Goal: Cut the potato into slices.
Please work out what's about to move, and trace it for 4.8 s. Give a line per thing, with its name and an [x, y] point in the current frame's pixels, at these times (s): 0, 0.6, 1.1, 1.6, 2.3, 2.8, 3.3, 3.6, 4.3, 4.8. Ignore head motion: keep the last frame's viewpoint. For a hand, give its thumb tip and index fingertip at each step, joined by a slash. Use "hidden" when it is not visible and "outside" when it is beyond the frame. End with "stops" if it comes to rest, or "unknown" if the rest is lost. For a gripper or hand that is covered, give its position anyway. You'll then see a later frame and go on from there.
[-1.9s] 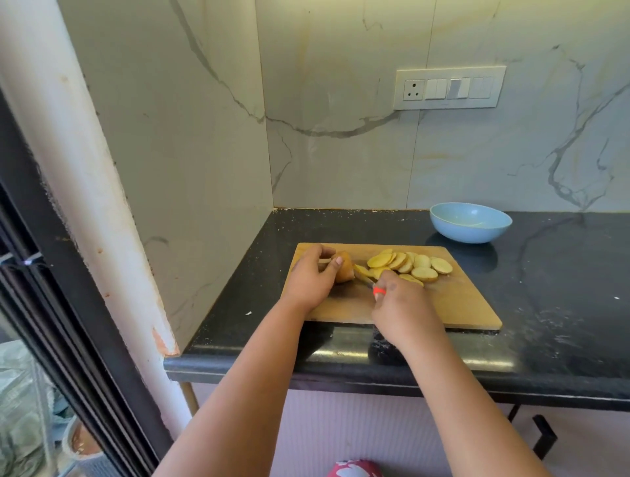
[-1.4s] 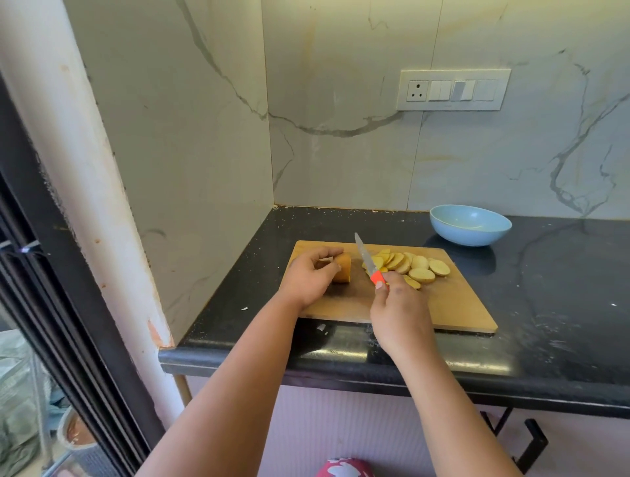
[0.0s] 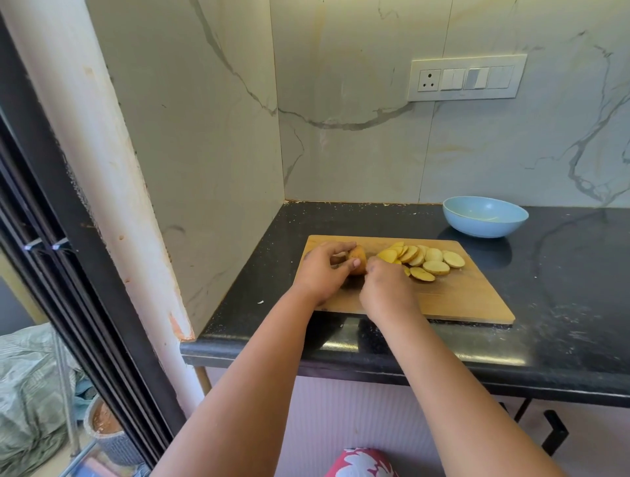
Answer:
knife with orange handle: [373, 262] [372, 263] [364, 252] [367, 271] [393, 276] [375, 264] [368, 255] [364, 252] [371, 256] [376, 260]
right hand: [373, 274]/[368, 272] [379, 274]/[375, 268] [373, 262]/[369, 253] [375, 276]/[368, 269] [412, 286]/[401, 285] [383, 271]/[382, 265] [375, 279]/[373, 279] [372, 283]/[371, 276] [372, 295]/[374, 289] [381, 272]/[376, 283]

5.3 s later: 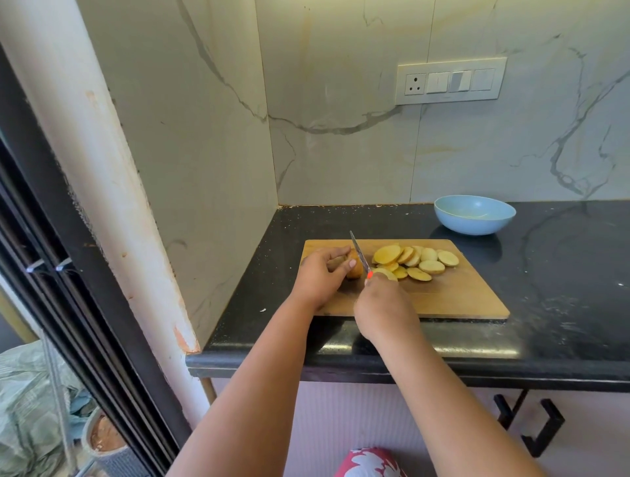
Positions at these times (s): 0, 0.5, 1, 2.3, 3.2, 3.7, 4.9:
knife with orange handle: [365, 265] [361, 258] [386, 293] [360, 256] [374, 262] [366, 266] [355, 253]
right hand: [371, 289]/[369, 285] [371, 294]/[368, 280] [406, 312]/[404, 323] [370, 281]/[365, 282] [380, 273]/[378, 291] [371, 283]/[371, 291] [364, 279]/[364, 265]

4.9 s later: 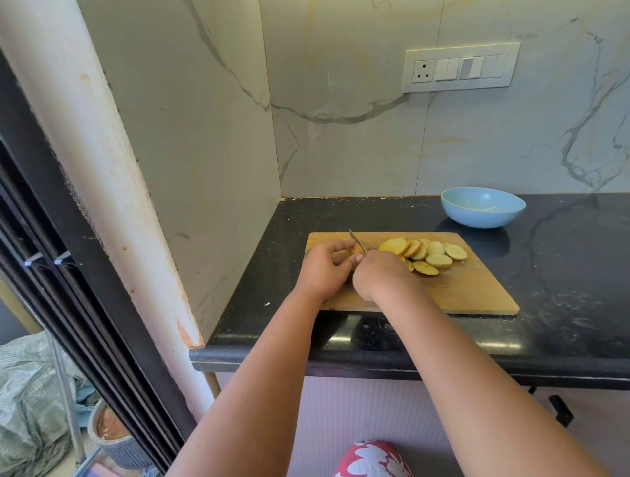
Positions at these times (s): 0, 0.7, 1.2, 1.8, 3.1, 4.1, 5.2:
knife with orange handle: [361, 247] [387, 269] [409, 287] [393, 274] [383, 255] [397, 251] [378, 259]
potato: [356, 254] [353, 253] [353, 257] [352, 259] [360, 266] [366, 265] [355, 261]
left hand: [360, 257]/[354, 242] [357, 256]/[353, 242] [355, 255]/[348, 243] [354, 258]/[353, 245] [382, 281]/[374, 261] [364, 271]/[361, 256] [359, 250]/[354, 241]
right hand: [371, 274]/[370, 259] [371, 283]/[363, 252] [431, 293]/[448, 317] [412, 284]/[406, 276] [395, 270]/[393, 263] [405, 269]/[401, 249] [385, 284]/[383, 251]

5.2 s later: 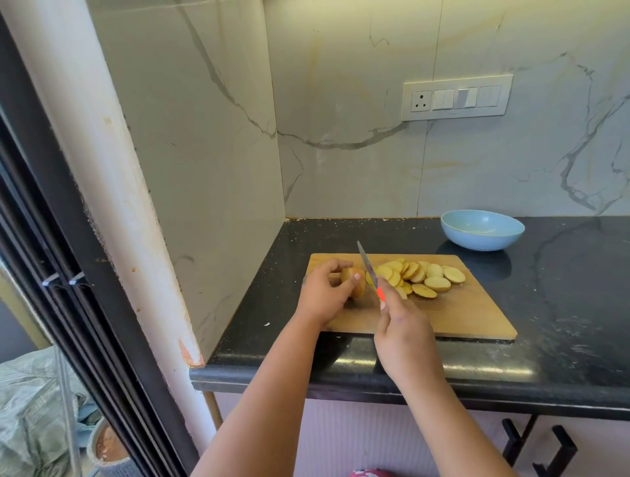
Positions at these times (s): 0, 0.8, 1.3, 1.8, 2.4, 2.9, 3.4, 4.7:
knife with orange handle: [375, 281] [360, 280] [356, 278] [344, 265] [377, 273] [357, 288] [358, 286] [358, 299]
left hand: [357, 272]/[352, 263] [346, 269]/[341, 266] [349, 269]/[342, 266] [344, 272]/[340, 267] stops
right hand: [381, 306]/[379, 273] [367, 300]/[362, 274] [364, 297]/[359, 269] [357, 285]/[350, 263] [384, 294]/[380, 277] [365, 303]/[361, 297] [364, 304]/[358, 294] [375, 313]/[367, 306]

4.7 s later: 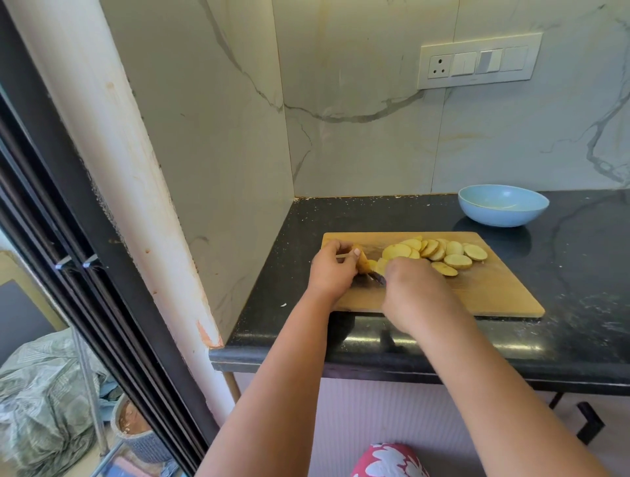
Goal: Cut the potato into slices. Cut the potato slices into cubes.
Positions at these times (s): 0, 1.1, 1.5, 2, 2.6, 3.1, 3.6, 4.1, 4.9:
knife with orange handle: [379, 278] [370, 258] [359, 248] [358, 253] [368, 266] [377, 278] [448, 237] [496, 219] [476, 216]
potato: [359, 262] [363, 264] [360, 263] [357, 260] [357, 260] [353, 261] [357, 267] [360, 269] [365, 274]
pile of potato slices: [429, 255] [429, 255] [429, 255] [429, 255] [429, 255] [429, 255] [429, 255] [430, 257] [447, 250]
left hand: [356, 249]/[354, 244] [360, 252]/[354, 244] [358, 253]/[352, 245] [357, 253]/[354, 246] [359, 253]/[356, 247] [351, 254]/[343, 239] [374, 268]/[352, 245] [424, 281]/[382, 239] [462, 262]/[410, 226]
right hand: [397, 292]/[388, 285] [376, 276]/[370, 264] [373, 270]/[365, 252] [372, 281]/[368, 262] [375, 285]/[368, 274] [394, 291]/[384, 284] [458, 243]/[451, 239] [499, 237]/[493, 245] [479, 226]/[476, 237]

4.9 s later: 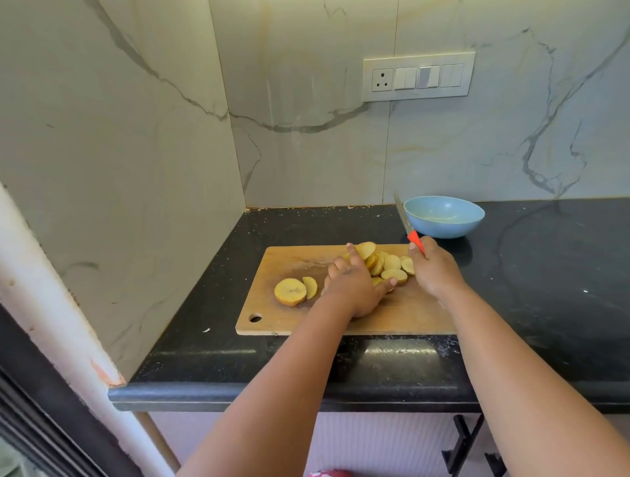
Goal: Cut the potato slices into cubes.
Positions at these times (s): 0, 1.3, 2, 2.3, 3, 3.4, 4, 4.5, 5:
knife with orange handle: [411, 230] [414, 224] [424, 226] [425, 227] [376, 252] [358, 272] [344, 285] [338, 290] [334, 286]
potato: [289, 292] [289, 292] [289, 292] [289, 292] [289, 293] [308, 294] [322, 284] stops
pile of potato slices: [379, 267] [393, 272] stops
small potato slice: [310, 287] [310, 285] [344, 247] [387, 276] hidden hidden hidden hidden hidden
left hand: [395, 278]/[348, 241] [320, 291]/[313, 275] [357, 258]/[340, 260] [400, 284]/[386, 264] [305, 303]/[288, 273] [326, 305]/[302, 271] [333, 292]/[319, 254] [329, 291]/[319, 259] [330, 293]/[319, 260]
right hand: [413, 241]/[412, 251] [417, 241]/[418, 254] [425, 242]/[423, 254] [426, 243]/[423, 254] [374, 273]/[367, 271] [364, 288]/[362, 272] [351, 302]/[346, 289] [347, 308]/[342, 293] [342, 309]/[339, 291]

